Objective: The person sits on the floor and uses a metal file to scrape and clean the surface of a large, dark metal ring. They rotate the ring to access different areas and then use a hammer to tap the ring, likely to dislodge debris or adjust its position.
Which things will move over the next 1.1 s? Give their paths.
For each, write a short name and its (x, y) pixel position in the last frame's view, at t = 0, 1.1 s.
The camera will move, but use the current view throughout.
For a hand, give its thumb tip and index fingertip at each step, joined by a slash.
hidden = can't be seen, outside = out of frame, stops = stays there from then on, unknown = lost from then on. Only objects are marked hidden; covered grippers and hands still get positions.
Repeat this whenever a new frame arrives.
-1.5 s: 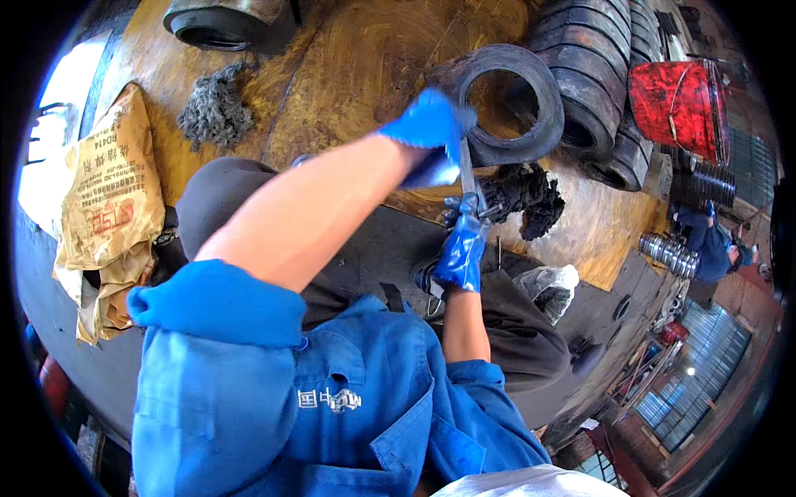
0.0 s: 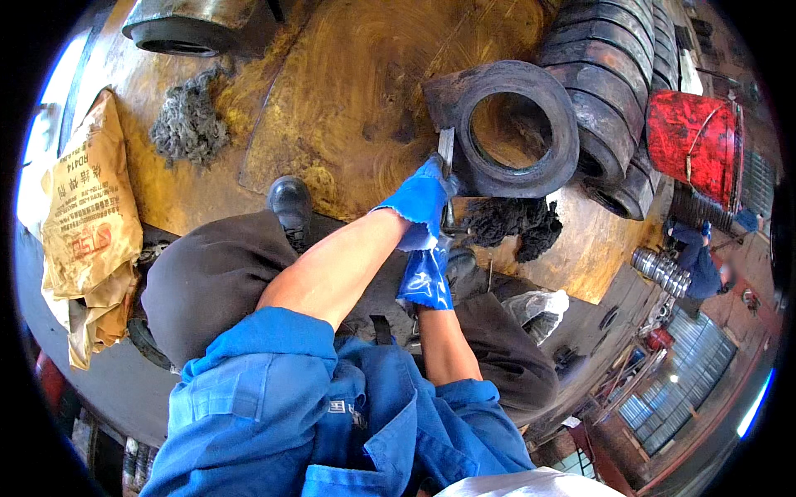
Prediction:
left hand: (451, 172)/(450, 157) (466, 173)/(459, 180)
right hand: (425, 205)/(414, 203) (431, 211)/(437, 196)

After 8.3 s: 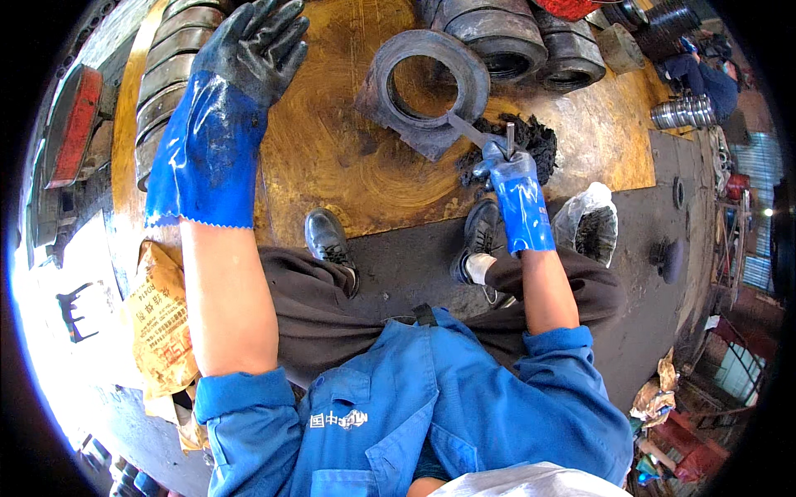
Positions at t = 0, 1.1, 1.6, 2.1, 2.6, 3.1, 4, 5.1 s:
flat metal file: (475, 135) (433, 144) (420, 141) (420, 148) (490, 137) (466, 142) (432, 64) (519, 90)
right hand: (485, 145)/(479, 147) (448, 156)/(444, 162) (433, 154)/(430, 163) (435, 161)/(430, 163) (512, 150)/(508, 148) (470, 187)/(468, 157) (456, 99)/(447, 86) (530, 95)/(527, 96)

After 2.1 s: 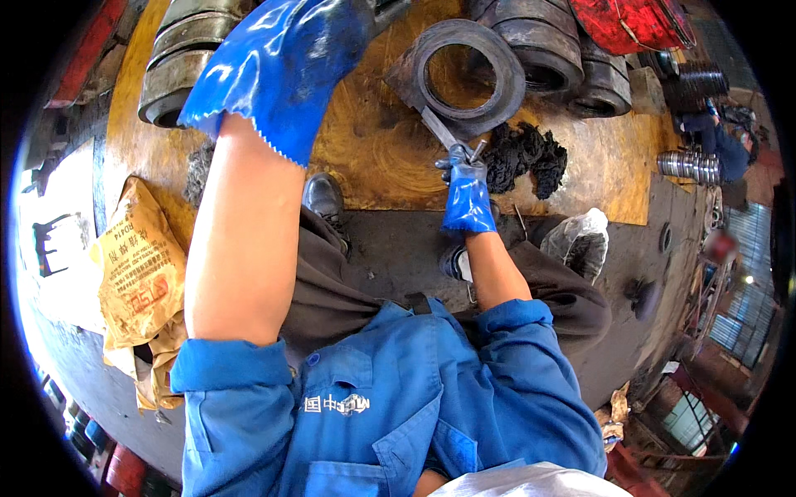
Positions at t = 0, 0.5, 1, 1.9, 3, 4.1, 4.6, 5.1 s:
flat metal file: (444, 135) (516, 141) (489, 140) (479, 58) (559, 106) (521, 136) (492, 138) (468, 134)
right hand: (457, 151)/(450, 153) (534, 159)/(529, 156) (483, 185)/(488, 155) (494, 97)/(487, 82) (569, 114)/(564, 113) (531, 142)/(529, 148) (501, 145)/(500, 153) (482, 152)/(481, 156)

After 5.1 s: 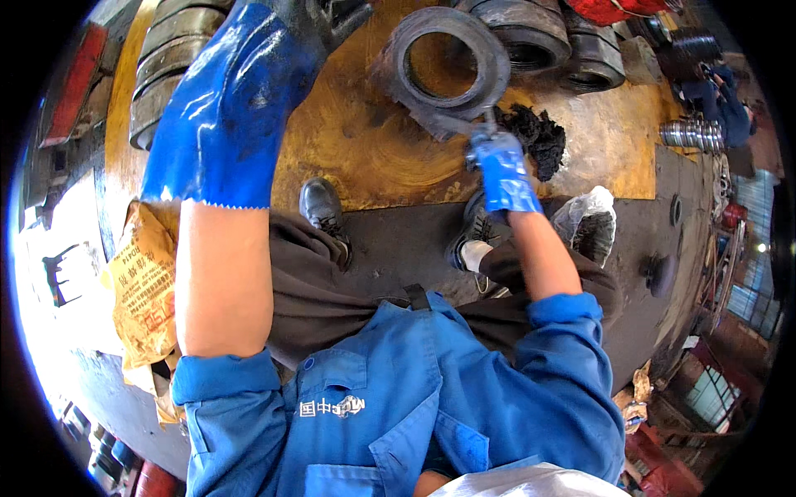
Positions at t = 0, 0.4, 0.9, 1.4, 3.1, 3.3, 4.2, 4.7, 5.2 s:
flat metal file: (463, 128) (508, 154) (448, 155) (443, 152) (430, 154) (458, 129) (462, 138) (446, 144) (432, 140)
left hand: outside outside outside outside (373, 10)/(391, 8) (373, 5)/(388, 4) (464, 127)/(451, 133) (458, 146)/(446, 145) (438, 149)/(421, 155)
right hand: (479, 145)/(478, 149) (513, 160)/(506, 163) (437, 144)/(433, 140) (434, 141)/(426, 140) (417, 145)/(408, 140) (432, 133)/(427, 125) (443, 137)/(433, 132) (425, 136)/(425, 129) (400, 145)/(403, 133)

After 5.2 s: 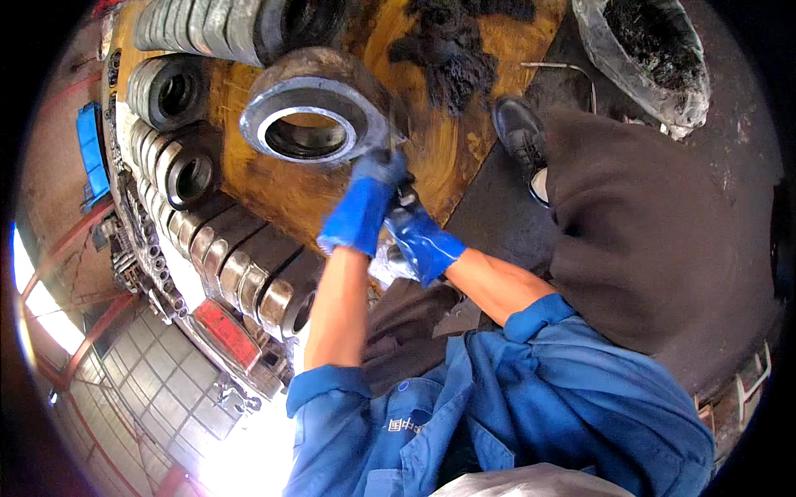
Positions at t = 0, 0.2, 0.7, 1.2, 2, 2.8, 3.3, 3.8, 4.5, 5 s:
flat metal file: (394, 152) (413, 146) (407, 215) (430, 184) (437, 150) (424, 144) (395, 105) (373, 101) (320, 140) (276, 104)
left hand: (405, 153)/(407, 168) (416, 147)/(419, 163) (402, 194)/(408, 204) (414, 159)/(431, 166) (426, 129)/(446, 129) (430, 131)/(445, 138) (413, 104)/(416, 101) (404, 99)/(408, 100) (315, 170)/(330, 158) (303, 112)/(320, 95)
right hand: (380, 196)/(373, 181) (395, 201)/(391, 193) (387, 231)/(382, 224) (415, 206)/(411, 193) (444, 174)/(453, 171) (452, 188)/(446, 186) (418, 186)/(411, 164) (430, 179)/(422, 158) (407, 141)/(412, 122) (346, 104)/(372, 84)

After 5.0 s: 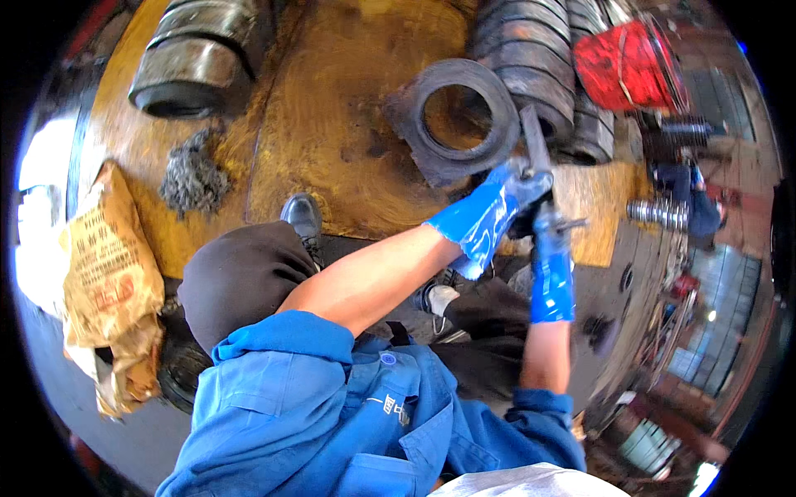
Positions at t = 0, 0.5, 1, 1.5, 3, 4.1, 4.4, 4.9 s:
flat metal file: (537, 149) (509, 196) (493, 199) (492, 194) (430, 171) (414, 149) (422, 145) (441, 108)
left hand: (547, 183)/(542, 184) (532, 213)/(520, 203) (512, 203)/(507, 191) (508, 192)/(503, 181) (449, 185)/(437, 165) (418, 150)/(412, 134) (433, 150)/(426, 136) (455, 114)/(450, 100)
right hand: (550, 210)/(538, 207) (517, 246)/(511, 233) (510, 251)/(509, 241) (504, 212)/(501, 213) (440, 205)/(435, 195) (407, 181)/(406, 173) (418, 177)/(418, 170) (447, 130)/(445, 127)

